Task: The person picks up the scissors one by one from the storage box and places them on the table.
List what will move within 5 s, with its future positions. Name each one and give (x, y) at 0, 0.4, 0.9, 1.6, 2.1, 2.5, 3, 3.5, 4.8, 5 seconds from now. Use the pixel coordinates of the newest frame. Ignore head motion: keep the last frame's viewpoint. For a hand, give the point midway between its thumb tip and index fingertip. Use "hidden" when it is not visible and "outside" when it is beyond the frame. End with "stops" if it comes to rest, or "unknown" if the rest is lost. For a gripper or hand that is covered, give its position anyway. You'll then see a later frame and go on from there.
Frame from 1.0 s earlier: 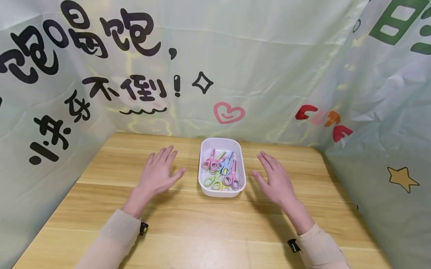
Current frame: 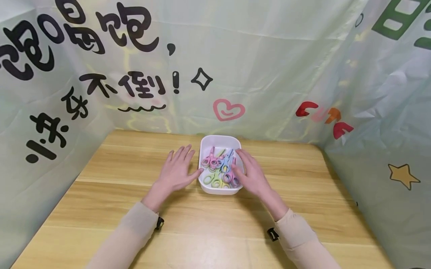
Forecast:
right hand: (238, 158) (230, 157) (222, 156) (221, 156) (217, 156) (214, 158) (212, 159) (213, 159) (219, 159) (221, 159)

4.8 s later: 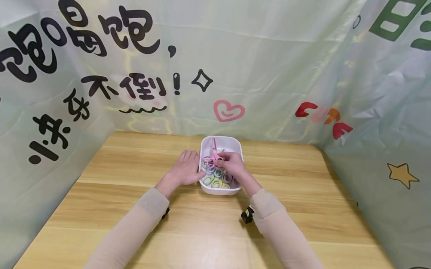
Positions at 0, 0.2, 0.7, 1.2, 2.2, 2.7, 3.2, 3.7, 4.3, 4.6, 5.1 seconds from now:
pink scissors: (215, 154) (217, 154) (225, 152) (237, 153) (259, 159) (271, 163) (283, 167) (299, 171) (314, 174) (318, 176) (319, 175)
right hand: (219, 160) (221, 159) (229, 158) (242, 158) (263, 164) (276, 168) (289, 172) (305, 176) (319, 179) (325, 179) (329, 178)

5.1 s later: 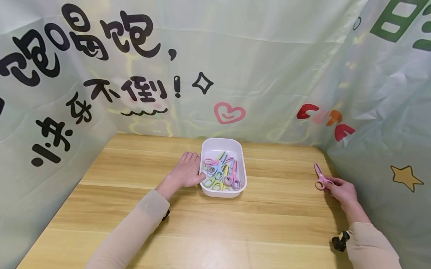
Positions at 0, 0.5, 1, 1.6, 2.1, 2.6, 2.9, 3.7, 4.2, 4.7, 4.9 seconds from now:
right hand: (332, 181) (333, 182) (335, 182) (336, 182) (340, 181) (333, 175) (324, 168) (293, 154) (273, 152) (256, 150) (249, 152)

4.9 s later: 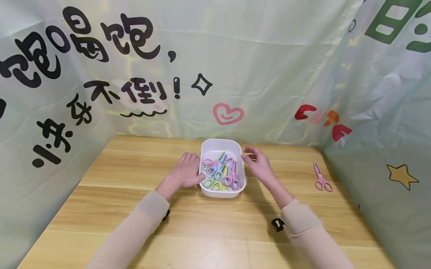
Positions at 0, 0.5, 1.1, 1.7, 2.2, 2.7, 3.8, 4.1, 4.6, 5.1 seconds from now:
light blue scissors: (218, 168) (218, 168) (218, 168) (217, 167) (216, 167) (215, 166) (213, 166) (213, 164) (214, 160) (220, 157)
right hand: (248, 152) (232, 157) (222, 163) (221, 165) (219, 166) (218, 165) (216, 165) (216, 164) (218, 160) (225, 157)

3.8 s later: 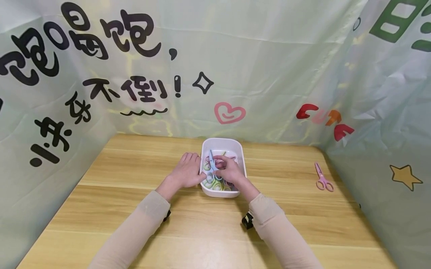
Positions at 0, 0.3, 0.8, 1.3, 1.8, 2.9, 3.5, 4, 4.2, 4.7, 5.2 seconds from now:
light blue scissors: (213, 166) (214, 164) (215, 160) (221, 157) (231, 158) (254, 163) (266, 166) (276, 169) (280, 170) (290, 173) (297, 175)
right hand: (217, 165) (217, 164) (219, 160) (226, 157) (235, 158) (259, 161) (271, 164) (281, 168) (285, 169) (295, 172) (303, 175)

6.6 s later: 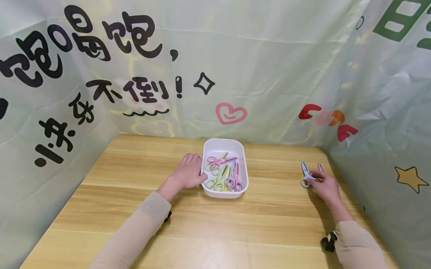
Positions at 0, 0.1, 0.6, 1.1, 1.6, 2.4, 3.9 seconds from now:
right hand: (313, 176) (312, 177) (310, 179) (311, 180) (311, 181) (304, 167) (248, 158)

